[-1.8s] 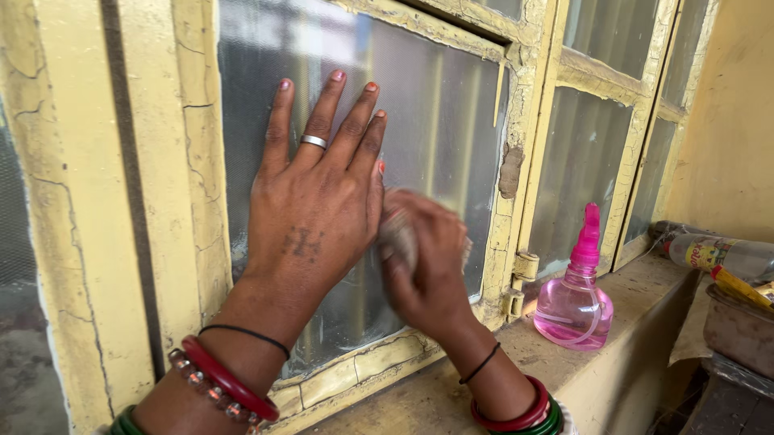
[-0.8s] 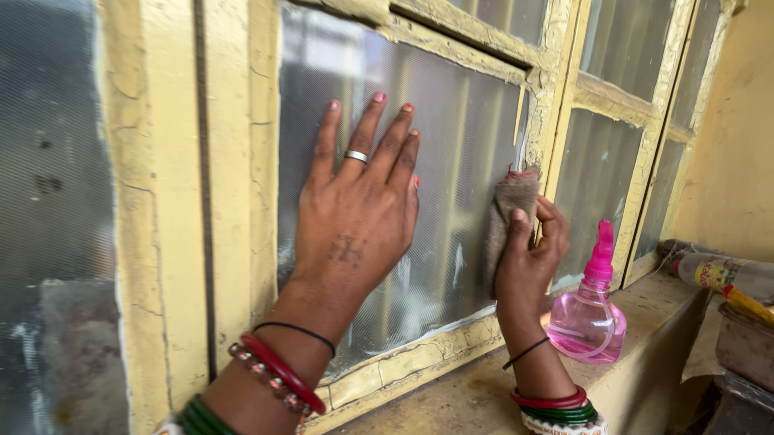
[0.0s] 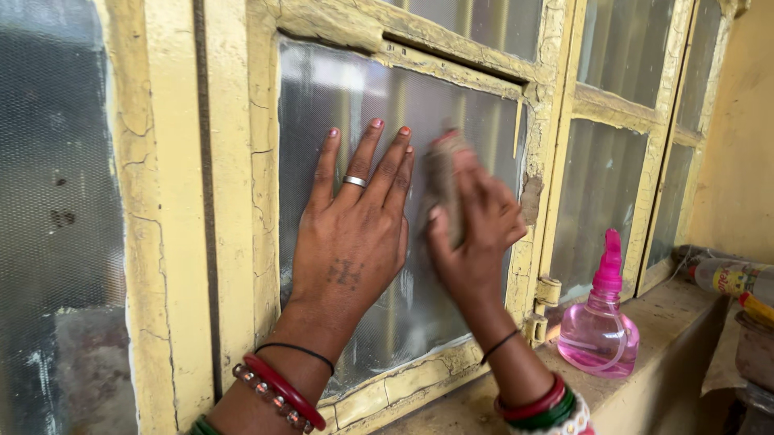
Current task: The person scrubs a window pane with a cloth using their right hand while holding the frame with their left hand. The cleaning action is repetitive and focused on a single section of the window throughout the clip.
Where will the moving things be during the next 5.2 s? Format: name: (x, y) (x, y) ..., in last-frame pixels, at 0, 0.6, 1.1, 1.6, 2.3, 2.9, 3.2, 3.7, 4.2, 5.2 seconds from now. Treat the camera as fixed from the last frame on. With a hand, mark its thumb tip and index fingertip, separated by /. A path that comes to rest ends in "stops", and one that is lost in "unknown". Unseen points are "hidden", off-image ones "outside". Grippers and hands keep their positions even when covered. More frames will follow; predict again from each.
grey-brown cloth: (444, 187) (428, 167) (494, 193) (473, 191) (428, 189) (427, 198) (440, 192) (430, 209) (508, 205) (449, 214)
right hand: (439, 216)/(463, 166) (417, 204)/(440, 146) (481, 199)/(521, 160) (470, 219)/(489, 162) (439, 234)/(437, 175) (437, 239)/(434, 180) (452, 231)/(450, 177) (439, 243)/(439, 191) (504, 227)/(525, 177) (460, 235)/(465, 184)

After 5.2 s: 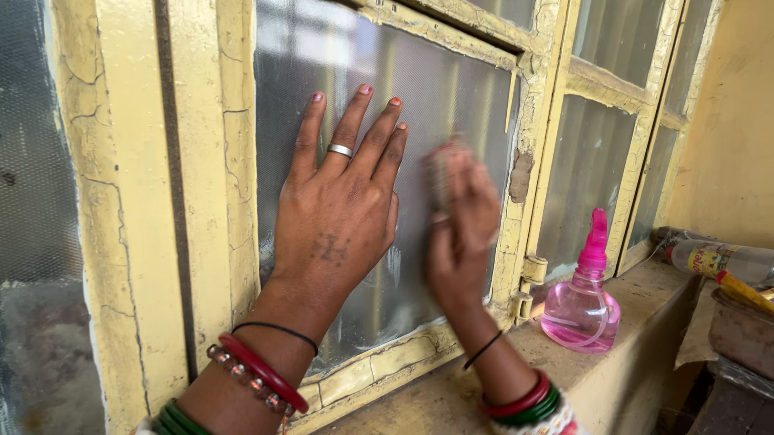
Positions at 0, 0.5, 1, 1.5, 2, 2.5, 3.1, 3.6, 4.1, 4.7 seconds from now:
grey-brown cloth: (440, 187) (492, 187) (414, 189) (491, 191) (390, 191) (477, 194) (472, 197) (391, 205) (499, 199) (441, 204)
left hand: (390, 190)/(395, 126) (385, 190)/(393, 126) (389, 186)/(394, 127) (355, 143)/(340, 51) (366, 156)/(355, 73) (366, 159)/(360, 74) (362, 158)/(356, 80) (364, 162)/(358, 82) (362, 152)/(357, 80) (362, 159)/(358, 83)
right hand: (450, 209)/(457, 155) (494, 208)/(513, 158) (422, 242)/(412, 188) (489, 216)/(508, 164) (399, 252)/(392, 195) (481, 216)/(495, 163) (480, 218)/(492, 167) (401, 253)/(385, 210) (501, 218)/(517, 172) (452, 228)/(456, 177)

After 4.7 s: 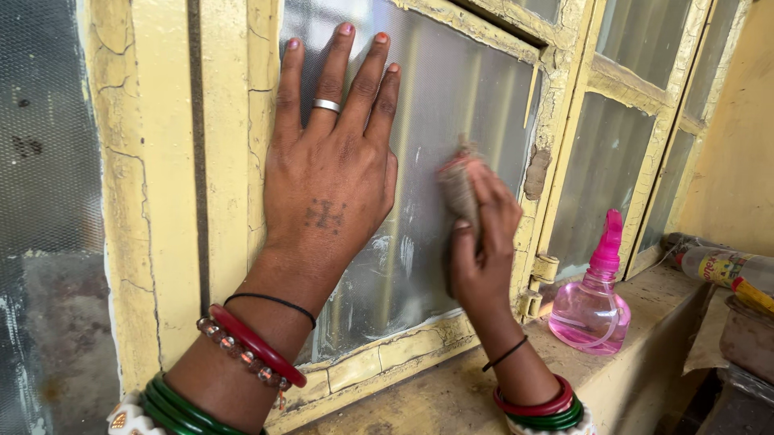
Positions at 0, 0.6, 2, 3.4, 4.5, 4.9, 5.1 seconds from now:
grey-brown cloth: (460, 197) (418, 191) (473, 205) (508, 203) (407, 222) (514, 204) (464, 210)
right hand: (470, 222)/(476, 170) (426, 252)/(411, 200) (478, 219)/(485, 177) (509, 218)/(522, 176) (423, 265)/(401, 228) (509, 218)/(529, 175) (464, 226)/(467, 180)

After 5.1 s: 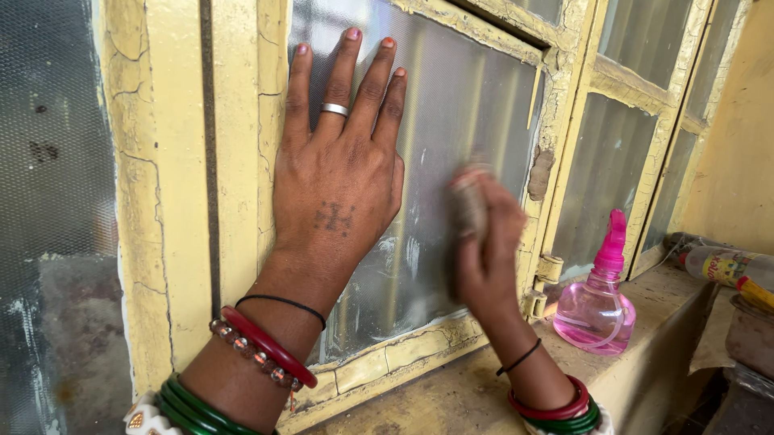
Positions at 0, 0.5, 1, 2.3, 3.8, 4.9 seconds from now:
grey-brown cloth: (469, 211) (501, 205) (406, 246) (508, 206) (511, 203) (400, 254)
right hand: (470, 227)/(473, 181) (504, 220)/(514, 180) (421, 287)/(396, 241) (509, 222)/(518, 185) (509, 220)/(519, 178) (407, 290)/(386, 250)

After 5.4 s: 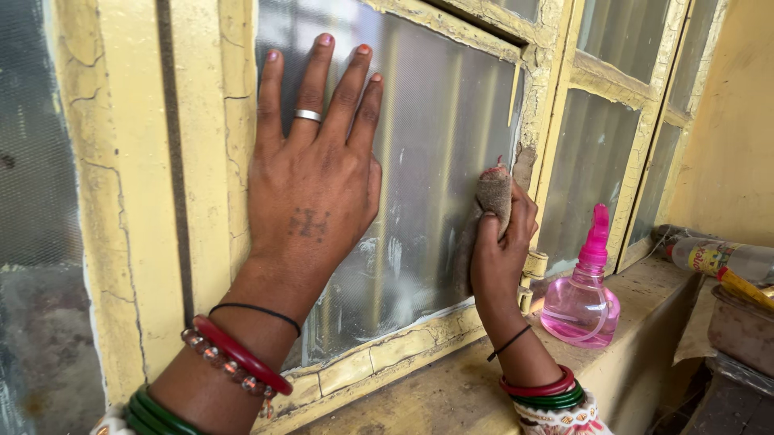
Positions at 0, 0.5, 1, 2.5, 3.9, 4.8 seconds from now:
grey-brown cloth: (493, 202) (412, 235) (411, 235) (435, 219) (464, 210) (425, 230)
right hand: (490, 219)/(498, 183) (419, 261)/(404, 218) (418, 264)/(400, 217) (435, 249)/(433, 202) (465, 236)/(463, 188) (427, 256)/(424, 204)

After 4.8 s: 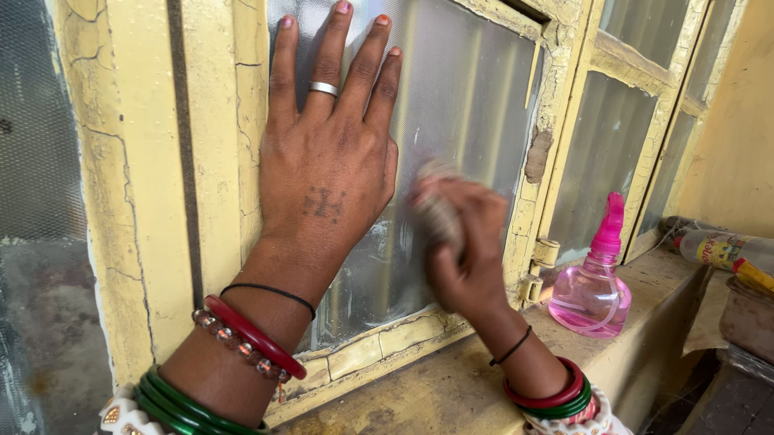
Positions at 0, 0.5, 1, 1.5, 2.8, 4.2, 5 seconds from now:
grey-brown cloth: (438, 214) (497, 195) (416, 224) (456, 201) (497, 191) (493, 186) (486, 192)
right hand: (440, 241)/(438, 187) (497, 209)/(502, 171) (429, 252)/(413, 204) (456, 229)/(457, 181) (496, 209)/(502, 174) (489, 199)/(509, 168) (478, 212)/(500, 161)

